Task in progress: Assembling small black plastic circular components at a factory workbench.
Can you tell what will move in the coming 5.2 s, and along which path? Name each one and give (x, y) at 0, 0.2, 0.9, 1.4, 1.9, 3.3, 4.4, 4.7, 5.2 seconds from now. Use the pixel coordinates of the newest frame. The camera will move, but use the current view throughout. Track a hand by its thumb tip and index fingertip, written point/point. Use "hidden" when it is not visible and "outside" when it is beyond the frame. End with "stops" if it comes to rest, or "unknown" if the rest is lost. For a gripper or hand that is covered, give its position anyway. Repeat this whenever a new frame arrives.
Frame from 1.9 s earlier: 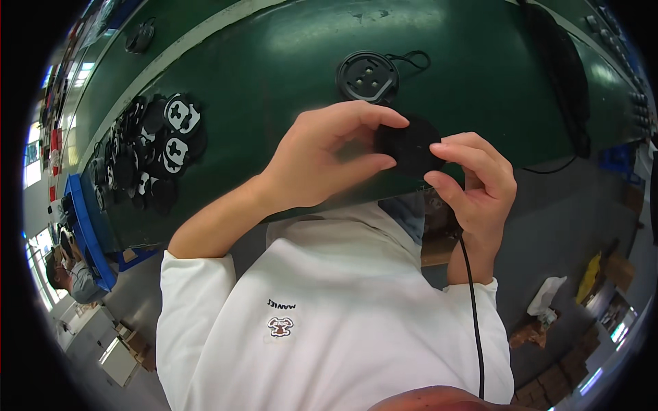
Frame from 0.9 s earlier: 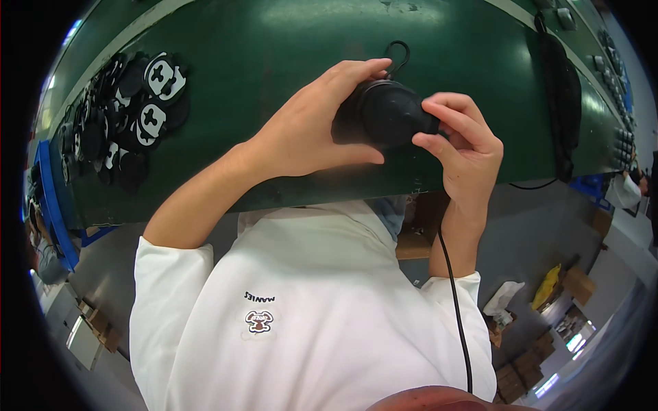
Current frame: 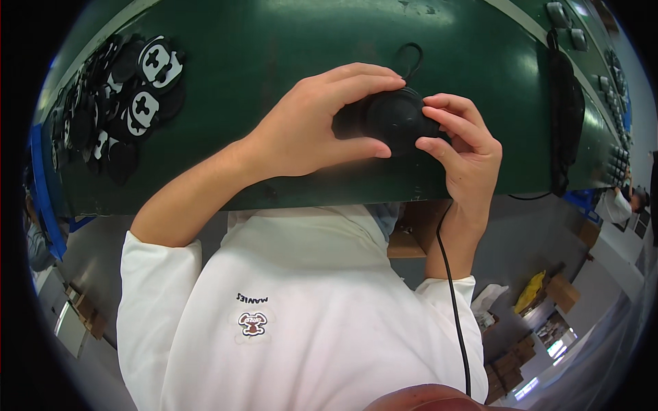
round black rubber pad: (398, 121) (404, 122) (398, 102) hidden hidden hidden hidden hidden hidden
round speaker with lanyard: (391, 115) (399, 118) (391, 97) outside hidden hidden hidden hidden hidden
round black rubber pad: hidden hidden hidden hidden hidden (358, 74) (399, 117) (432, 154) (412, 192)
white adhesive backing paper: hidden hidden hidden hidden hidden (363, 76) (418, 140) (429, 154) hidden
left hand: (379, 155)/(402, 90) (380, 148)/(410, 97) (379, 153)/(411, 131) outside unknown
right hand: (411, 146)/(419, 113) (410, 144)/(417, 114) (419, 136)/(418, 118) (497, 118)/(493, 105) (493, 111)/(488, 99) (421, 177)/(426, 159) (418, 157)/(420, 146) (512, 228)/(516, 229) (418, 211)/(431, 202)

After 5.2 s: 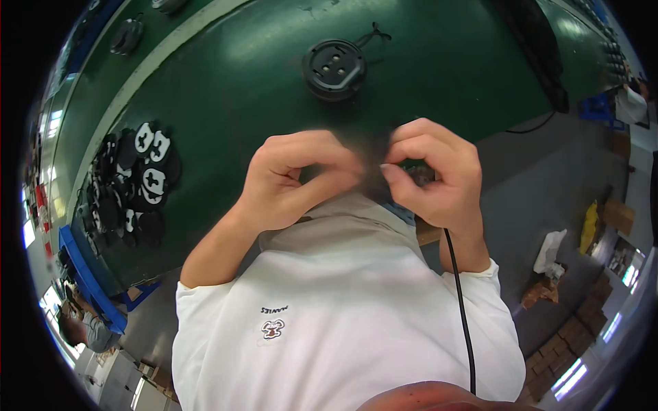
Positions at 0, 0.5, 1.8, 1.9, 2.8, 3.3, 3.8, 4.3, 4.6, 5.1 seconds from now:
round speaker with lanyard: (334, 69) (334, 69) (333, 113) (337, 112) (338, 111) (338, 101) (332, 95) (343, 95) (190, 40) (136, 51)
round black rubber pad: (374, 159) (377, 155) (372, 105) (361, 108) (353, 111) (350, 105) (337, 98) hidden hidden hidden
left hand: (340, 177)/(353, 169) (339, 166)/(350, 142) (335, 152)/(329, 68) (340, 151)/(328, 66) (347, 147)/(336, 80) (345, 148)/(348, 134) (337, 145)/(352, 121) (336, 129)/(368, 114) (199, 77)/(198, 16) outside
right hand: (393, 176)/(394, 161) (485, 172)/(481, 166) (387, 135)/(389, 93) (380, 134)/(379, 93) (368, 131)/(367, 96) (372, 127)/(365, 97) (382, 115)/(371, 102) (458, 61)/(449, 52) (457, 66)/(449, 58) (456, 60)/(447, 52)

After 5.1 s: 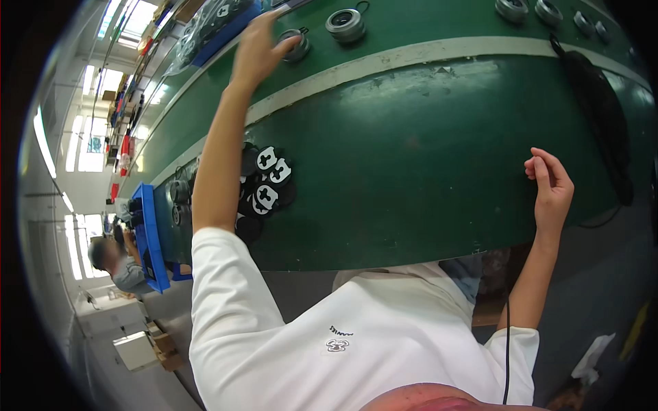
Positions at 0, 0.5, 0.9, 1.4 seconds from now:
round speaker with lanyard: (275, 91) (236, 84) hidden hidden
round speaker with lanyard: (347, 25) (443, 95) (454, 154) (446, 151)
left hand: (295, 44)/(279, 14) (425, 129)/(454, 94) (305, 167)/(302, 138) (270, 159)/(268, 128)
right hand: (538, 160)/(531, 151) (537, 163)/(531, 154) (534, 160)/(529, 151) (438, 184)/(427, 151)

